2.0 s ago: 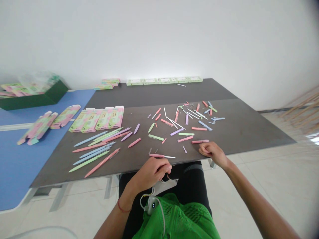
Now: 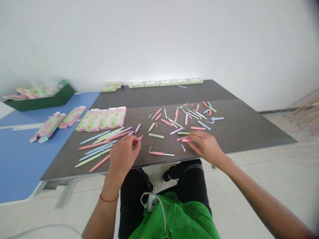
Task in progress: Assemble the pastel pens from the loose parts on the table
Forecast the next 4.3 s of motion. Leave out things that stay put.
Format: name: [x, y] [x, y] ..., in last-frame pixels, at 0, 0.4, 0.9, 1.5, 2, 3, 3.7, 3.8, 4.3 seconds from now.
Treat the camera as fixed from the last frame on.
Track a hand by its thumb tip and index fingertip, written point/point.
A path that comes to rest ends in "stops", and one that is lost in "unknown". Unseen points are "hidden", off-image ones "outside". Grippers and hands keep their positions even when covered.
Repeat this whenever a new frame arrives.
pink upper pen barrel: [187, 140] [168, 141] hidden hidden hidden hidden hidden hidden hidden
small pink pen plunger: [141, 137] [141, 148] [142, 149] [136, 149] [136, 154] [138, 155] [141, 155] [142, 155] [144, 157]
small pale click-mechanism piece: [150, 149] [150, 149] [150, 149] [149, 147] [145, 150] [146, 153] [146, 153] [146, 154] [148, 155]
left hand: [139, 142]/[138, 144] [139, 151]/[139, 154] [140, 152]/[141, 152] [134, 151]/[137, 151] [135, 160]/[138, 159] [137, 161]/[140, 160] [141, 159]/[144, 156] [141, 159]/[144, 157] [142, 161]/[145, 160]
right hand: [189, 142]/[184, 141] [171, 142]/[167, 143] [162, 144]/[159, 144] [149, 147]/[150, 148] [147, 148]/[147, 151] [147, 150]/[148, 152] [148, 153]/[149, 152] [148, 153]/[148, 151] [158, 143]/[156, 143]

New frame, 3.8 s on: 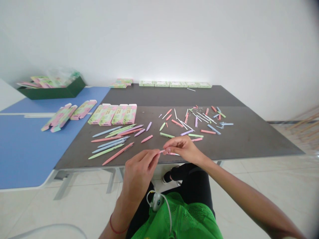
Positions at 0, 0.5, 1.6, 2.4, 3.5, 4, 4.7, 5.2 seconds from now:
pink upper pen barrel: hidden hidden [187, 150] [188, 152] [190, 152] [189, 151] [201, 149] [201, 148]
white ink refill: [177, 155] [177, 155] [177, 155] hidden hidden hidden [180, 155] [183, 152]
small pink pen plunger: [160, 152] [162, 154] [175, 157] [186, 155] hidden hidden hidden hidden
small pale click-mechanism piece: [163, 151] [165, 153] [178, 155] [187, 154] hidden hidden hidden hidden
left hand: [158, 156]/[161, 154] [159, 157]/[161, 158] [172, 164]/[175, 163] [182, 161]/[185, 160] [192, 154]/[192, 153] [192, 153]/[191, 153] [166, 152]/[169, 150] [166, 151]/[169, 151]
right hand: [165, 150]/[164, 149] [173, 142]/[170, 142] [189, 150]/[184, 148] [189, 152]/[185, 149] [189, 151]/[186, 148] [188, 152]/[186, 145] [201, 149]/[197, 146] [201, 149]/[196, 146]

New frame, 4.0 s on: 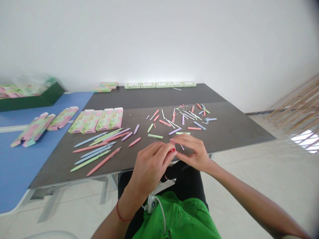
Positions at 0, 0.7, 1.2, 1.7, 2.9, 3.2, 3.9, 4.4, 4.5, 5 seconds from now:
pink upper pen barrel: [173, 150] [185, 147] [186, 145] [184, 145] [177, 151] stops
white ink refill: hidden [169, 154] [171, 151] [175, 146] hidden hidden hidden hidden hidden hidden
left hand: [176, 152]/[175, 152] [156, 154]/[158, 151] [155, 152]/[157, 152] [159, 154]/[162, 153] [165, 155]/[167, 156] [165, 156]/[166, 155] [165, 155]/[167, 156] [167, 156]/[166, 152] [166, 156]/[164, 144] [162, 151]/[164, 152]
right hand: [174, 152]/[170, 145] [186, 146]/[181, 144] [187, 146]/[182, 144] [187, 146]/[180, 144] [181, 152]/[176, 151] [180, 152]/[175, 152] [177, 153]/[174, 158] [177, 153]/[173, 157] [177, 153]/[173, 156] [178, 152]/[174, 154]

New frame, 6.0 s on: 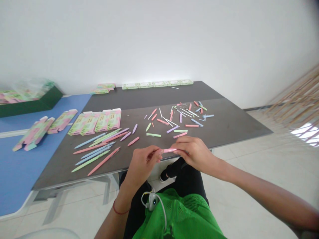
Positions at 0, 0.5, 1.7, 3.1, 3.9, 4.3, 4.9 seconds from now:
pink upper pen barrel: [174, 150] [174, 150] [181, 137] [176, 142] [178, 145] [174, 145] [164, 166]
pink tapered lower pen barrel: [162, 151] [163, 151] [168, 152] [175, 165] [174, 165] [156, 155] [156, 151]
left hand: [162, 152]/[164, 152] [161, 151]/[163, 157] [168, 156]/[169, 152] [180, 171]/[189, 182] [179, 171]/[186, 181] [162, 156]/[160, 153] [160, 152]/[160, 149]
right hand: [176, 149]/[171, 152] [175, 150]/[171, 154] [182, 121]/[184, 134] [174, 144]/[173, 136] [176, 141]/[178, 135] [179, 144]/[180, 140] [162, 164]/[160, 169]

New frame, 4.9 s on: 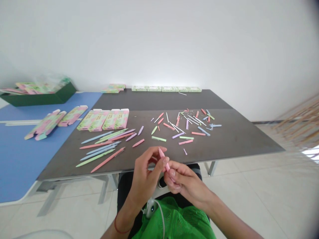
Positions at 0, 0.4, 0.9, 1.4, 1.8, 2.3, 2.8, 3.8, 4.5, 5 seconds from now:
pink upper pen barrel: [170, 173] [170, 176] [171, 175] [172, 173] [171, 174] [169, 177] [166, 176] [168, 180] stops
pink tapered lower pen barrel: [162, 156] [165, 160] [163, 162] [162, 161] [162, 161] [163, 161] [163, 159] [163, 151] [152, 135] [161, 161]
left hand: [167, 157]/[167, 155] [165, 157]/[165, 149] [168, 160]/[164, 155] [165, 164]/[158, 142] [167, 168]/[158, 138] [164, 159]/[164, 142] [164, 159]/[163, 145] [167, 153]/[163, 142] [155, 134]/[149, 129] [166, 158]/[169, 156]
right hand: [169, 171]/[165, 175] [169, 173]/[165, 177] [169, 171]/[164, 178] [169, 171]/[168, 183] [168, 173]/[163, 180] [166, 175]/[160, 176] [165, 174]/[159, 176] [170, 166]/[160, 165] [169, 167]/[163, 172] [170, 167]/[165, 174]

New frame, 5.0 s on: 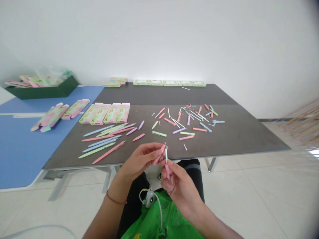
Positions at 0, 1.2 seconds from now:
pink tapered lower pen barrel: [159, 155] [154, 146]
left hand: [164, 152]/[167, 150] [157, 143]/[158, 144]

